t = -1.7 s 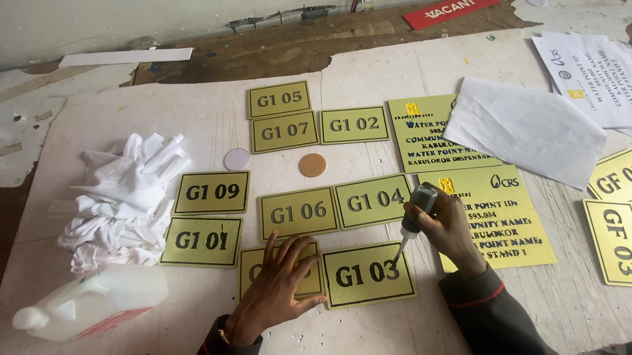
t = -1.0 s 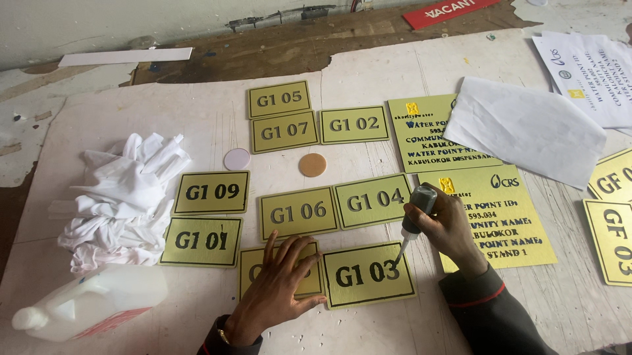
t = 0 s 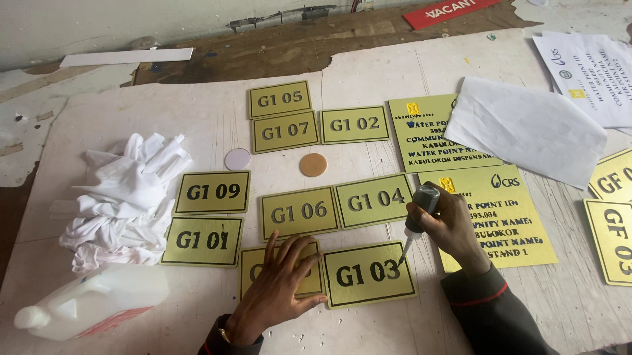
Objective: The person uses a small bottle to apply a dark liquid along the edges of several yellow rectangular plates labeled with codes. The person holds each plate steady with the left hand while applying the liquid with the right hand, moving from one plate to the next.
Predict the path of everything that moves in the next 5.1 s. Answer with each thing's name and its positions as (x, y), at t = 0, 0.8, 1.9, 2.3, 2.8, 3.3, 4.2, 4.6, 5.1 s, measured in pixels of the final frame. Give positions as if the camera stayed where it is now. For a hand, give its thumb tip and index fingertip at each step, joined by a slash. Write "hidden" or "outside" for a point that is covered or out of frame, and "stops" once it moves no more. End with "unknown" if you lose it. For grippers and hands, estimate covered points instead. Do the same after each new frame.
small squeeze bottle of dark liquid: (421, 210) (420, 211) (418, 212) (416, 214) (417, 214) (415, 215) (411, 216) stops
right hand: (408, 208)/(418, 213) (407, 211)/(418, 215) (407, 213)/(415, 216) (405, 212)/(414, 218) (404, 214)/(414, 219) (403, 213)/(413, 219) (399, 214)/(407, 219) (399, 214)/(409, 218) (398, 220)/(408, 223)

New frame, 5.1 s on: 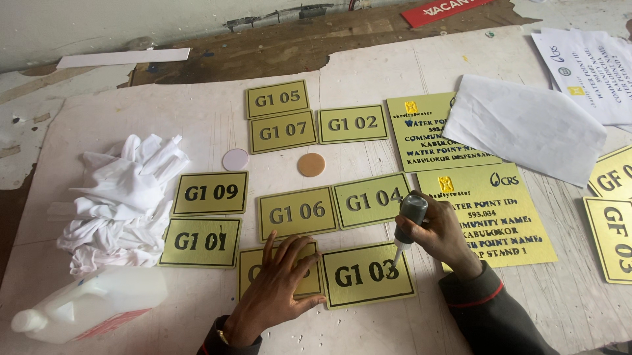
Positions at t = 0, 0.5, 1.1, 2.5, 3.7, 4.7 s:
small squeeze bottle of dark liquid: (410, 220) (412, 220) (411, 219) (420, 209) (428, 199) (450, 307)
right hand: (396, 219)/(406, 223) (398, 219)/(409, 224) (397, 220)/(407, 222) (408, 210)/(416, 213) (424, 189)/(425, 199) (452, 317)/(447, 300)

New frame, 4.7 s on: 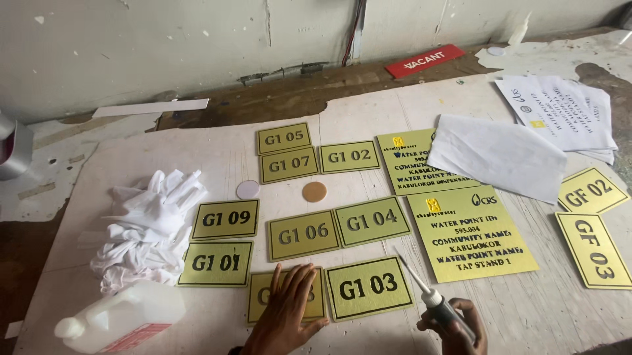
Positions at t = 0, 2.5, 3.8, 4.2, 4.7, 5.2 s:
small squeeze bottle of dark liquid: (446, 315) (360, 321) (418, 335) (432, 332) (428, 325) (428, 331)
yellow plate labeled G1 03: (368, 288) (308, 284) (297, 284) stops
yellow plate labeled G1 08: (286, 297) outside (350, 343) (356, 332) stops
left hand: (332, 322)/(316, 269) (294, 352)/(289, 334) (307, 346)/(304, 327) outside/(308, 316) outside/(316, 308) outside/(338, 301)
right hand: (448, 323)/(443, 310) (352, 322)/(351, 294) (423, 344)/(419, 323) (437, 340)/(427, 320) (430, 323)/(418, 316) (429, 328)/(424, 322)

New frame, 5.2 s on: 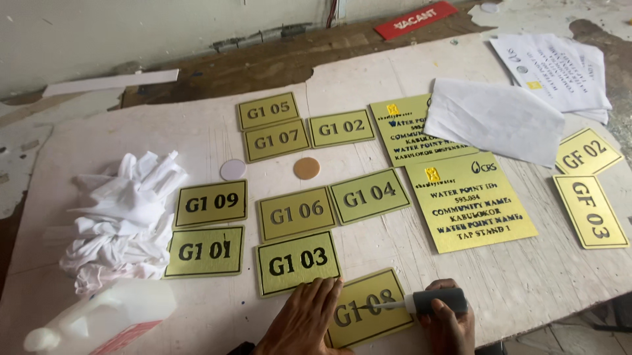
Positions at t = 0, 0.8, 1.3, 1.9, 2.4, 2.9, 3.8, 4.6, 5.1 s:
small squeeze bottle of dark liquid: (436, 302) (445, 298) (449, 299) (434, 301) (431, 306) (429, 309) (433, 310) stops
left hand: outside/(342, 280) (309, 245)/(321, 254) (257, 147)/(259, 143) outside/(333, 287) outside/(336, 292) (351, 353)/(331, 292) (352, 353)/(333, 292) outside/(333, 291) outside/(333, 297)
right hand: (437, 299)/(430, 294) (447, 298)/(441, 292) (453, 298)/(441, 291) (434, 300)/(430, 297) (427, 304)/(427, 299) (424, 306)/(423, 303) (428, 307)/(429, 303) (425, 315)/(426, 307) (427, 316)/(426, 305)

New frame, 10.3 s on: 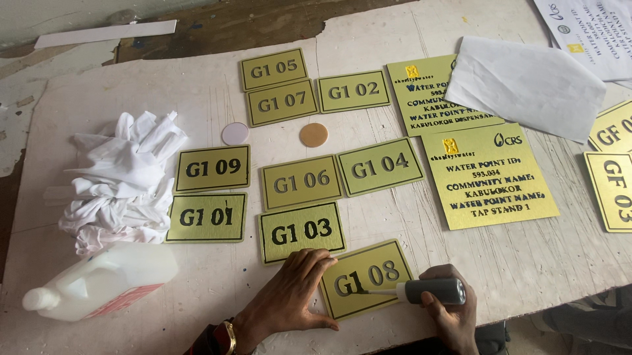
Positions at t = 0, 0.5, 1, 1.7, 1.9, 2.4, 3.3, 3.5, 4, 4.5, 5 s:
small squeeze bottle of dark liquid: (431, 291) (428, 291) (425, 293) (420, 297) stops
right hand: (424, 291)/(423, 282) (421, 292)/(420, 282) (418, 294)/(418, 283) (413, 301)/(414, 286) stops

